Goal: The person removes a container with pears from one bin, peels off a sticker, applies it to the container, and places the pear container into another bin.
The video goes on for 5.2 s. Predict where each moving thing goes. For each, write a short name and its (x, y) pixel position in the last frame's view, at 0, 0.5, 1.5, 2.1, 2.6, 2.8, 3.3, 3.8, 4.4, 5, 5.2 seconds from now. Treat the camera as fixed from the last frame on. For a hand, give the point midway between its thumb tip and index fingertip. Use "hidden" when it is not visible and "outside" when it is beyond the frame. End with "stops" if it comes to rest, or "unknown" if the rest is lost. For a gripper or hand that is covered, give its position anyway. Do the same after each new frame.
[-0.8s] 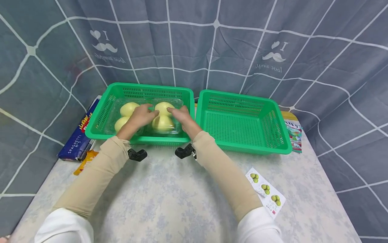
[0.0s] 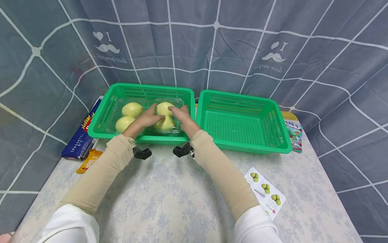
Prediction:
clear plastic container with two pears: (166, 116) (165, 115) (163, 112) (167, 111) (172, 113) (173, 113) (176, 117) (181, 128) (182, 136) (182, 156) (182, 158)
left hand: (157, 108) (157, 107) (146, 104) (149, 101) (153, 103) (153, 103) (157, 107) (161, 118) (161, 125) (161, 142) (161, 144)

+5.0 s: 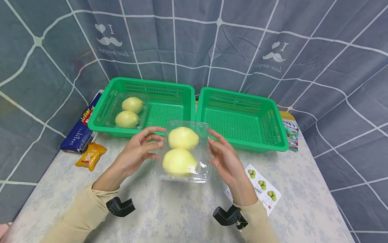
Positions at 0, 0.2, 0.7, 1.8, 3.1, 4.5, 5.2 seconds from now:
clear plastic container with two pears: (183, 151) (183, 153) (184, 167) (179, 169) (179, 164) stops
white pear label sticker: (251, 175) (251, 175) (251, 175) (251, 175) (251, 175) (253, 172) (268, 156)
left hand: (163, 137) (162, 139) (164, 152) (161, 157) stops
right hand: (207, 135) (207, 137) (207, 151) (201, 158) (243, 172) (253, 173) (273, 157)

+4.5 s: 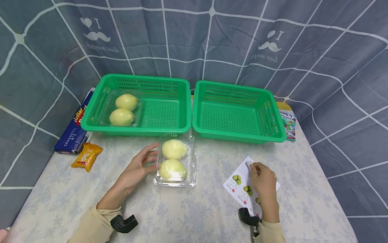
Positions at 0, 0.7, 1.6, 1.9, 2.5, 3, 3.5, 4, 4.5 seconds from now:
white pear label sticker: (250, 166) (265, 150) (239, 156) (200, 159) (185, 166) (185, 162) (182, 158) (180, 159) (176, 156)
left hand: (157, 154) (156, 154) (165, 152) (190, 162) (188, 157) (187, 160) (181, 164) (176, 157) (168, 149)
right hand: (251, 166) (270, 150) (242, 150) (203, 161) (185, 171) (188, 159) (184, 161) (184, 157) (181, 157)

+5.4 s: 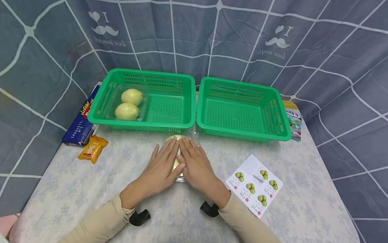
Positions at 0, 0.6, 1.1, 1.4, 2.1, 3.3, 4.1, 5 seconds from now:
clear plastic container with two pears: (179, 158) (179, 158) (179, 158) (179, 158) (180, 156) (184, 159) (194, 157) (216, 115)
white pear label sticker: (179, 153) (180, 153) (204, 125) (218, 107) stops
left hand: (179, 153) (173, 157) (174, 157) (167, 151) (160, 146) (163, 150) (170, 144) (198, 102)
right hand: (177, 148) (183, 153) (176, 158) (188, 154) (191, 150) (203, 151) (217, 148) (237, 109)

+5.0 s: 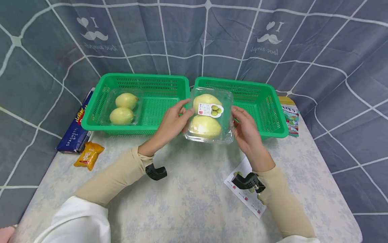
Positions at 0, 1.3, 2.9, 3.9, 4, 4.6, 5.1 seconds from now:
clear plastic container with two pears: (209, 115) (216, 111) (212, 110) stops
left hand: (191, 103) (212, 106) unknown
right hand: (231, 108) (229, 104) (209, 65) (139, 102) (139, 102) (144, 99) (145, 95)

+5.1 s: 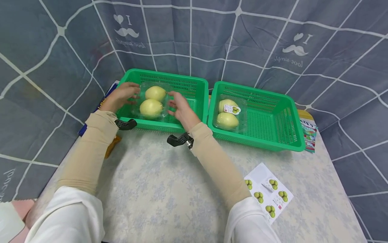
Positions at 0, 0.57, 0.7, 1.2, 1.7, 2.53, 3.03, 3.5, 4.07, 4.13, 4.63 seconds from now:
clear plastic container with two pears: (153, 101) (165, 94) (167, 95) (177, 106) (184, 121) (193, 162) (195, 169) (194, 162) stops
sheet of pear stickers: (266, 194) (266, 194) (266, 194) (266, 194) (266, 194) (266, 194) (266, 194) (266, 194) (266, 194) (266, 194) (282, 177)
left hand: (137, 86) (145, 78) (147, 79) (156, 92) (161, 104) (171, 145) (175, 155) stops
right hand: (167, 93) (181, 86) (184, 87) (196, 93) (205, 111) (215, 151) (216, 159) (227, 155) (266, 186) (268, 188) (303, 171)

